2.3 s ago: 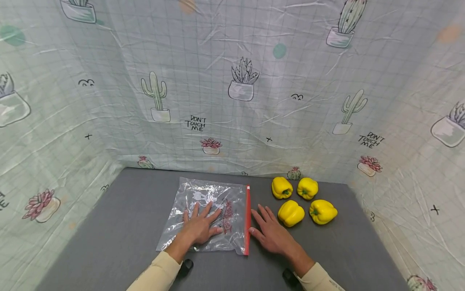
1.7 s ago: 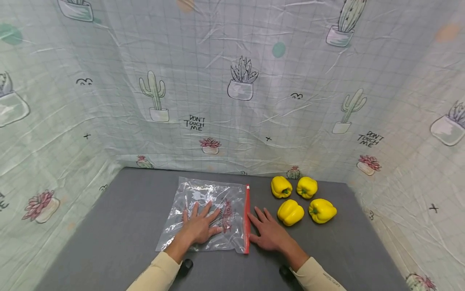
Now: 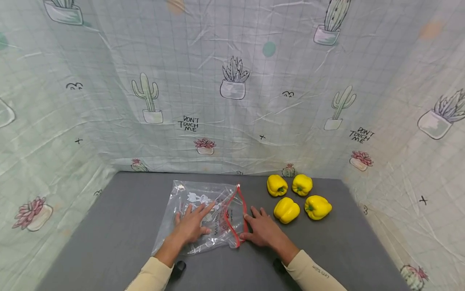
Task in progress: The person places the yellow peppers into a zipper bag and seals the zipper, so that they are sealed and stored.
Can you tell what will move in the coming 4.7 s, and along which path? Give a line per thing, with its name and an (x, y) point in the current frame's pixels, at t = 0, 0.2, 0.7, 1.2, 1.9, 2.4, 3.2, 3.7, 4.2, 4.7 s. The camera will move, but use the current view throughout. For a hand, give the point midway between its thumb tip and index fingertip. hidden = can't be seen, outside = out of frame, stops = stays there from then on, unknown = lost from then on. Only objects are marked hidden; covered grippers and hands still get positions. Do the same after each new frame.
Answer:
left hand: (210, 220) (210, 225) (211, 220) (218, 215) (223, 216) (225, 216) (221, 213) (218, 210) (222, 215) unknown

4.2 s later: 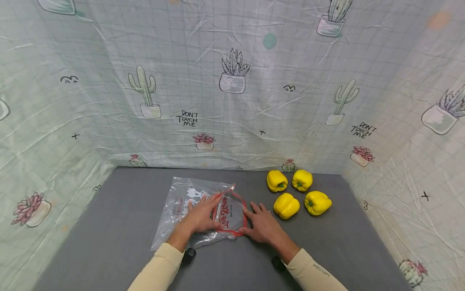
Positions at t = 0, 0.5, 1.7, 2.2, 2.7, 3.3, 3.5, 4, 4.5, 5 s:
yellow bell pepper: (286, 206) (286, 206) (286, 206) (286, 206) (283, 205) (283, 203) (282, 203) (279, 203) (274, 204) (269, 203)
right hand: (240, 220) (240, 217) (259, 200) (275, 196) (282, 200) (284, 203) (284, 203) (280, 203) (274, 203) (269, 202)

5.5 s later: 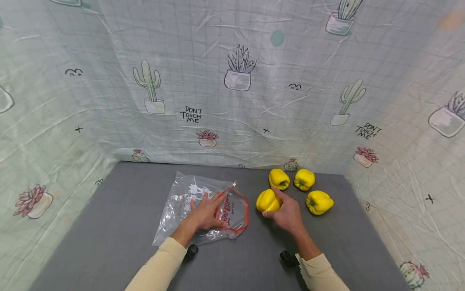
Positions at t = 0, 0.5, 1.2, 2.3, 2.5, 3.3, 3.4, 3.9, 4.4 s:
yellow bell pepper: (268, 202) (263, 202) (257, 202) (247, 202) (245, 202) (239, 202) (239, 202) (234, 203) (231, 204)
right hand: (267, 201) (262, 201) (257, 201) (246, 201) (244, 201) (238, 202) (237, 202) (232, 202) (229, 204)

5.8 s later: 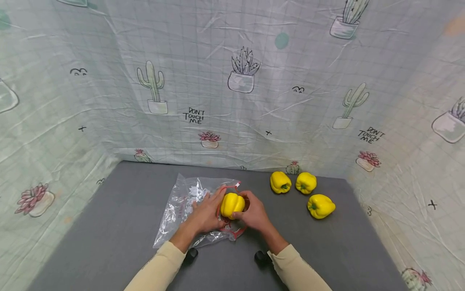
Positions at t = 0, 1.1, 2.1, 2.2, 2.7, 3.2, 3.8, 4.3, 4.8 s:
yellow bell pepper: (232, 205) (227, 202) (221, 197) (219, 196) (215, 190) (212, 188) (208, 186) stops
right hand: (234, 204) (234, 200) (227, 203) (225, 204) (226, 203) (222, 202) (219, 205) (229, 198) (257, 185)

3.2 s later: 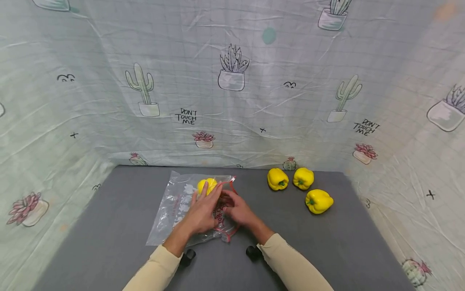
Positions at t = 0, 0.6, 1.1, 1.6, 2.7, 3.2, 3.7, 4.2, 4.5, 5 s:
yellow bell pepper: (319, 201) (319, 201) (319, 201) (319, 201) (319, 201) (319, 201) (317, 201) (317, 201) (315, 201) (309, 201)
right hand: (218, 202) (215, 205) (224, 198) (252, 184) (301, 175) (321, 182) (323, 193) (320, 197) (317, 197) (310, 197)

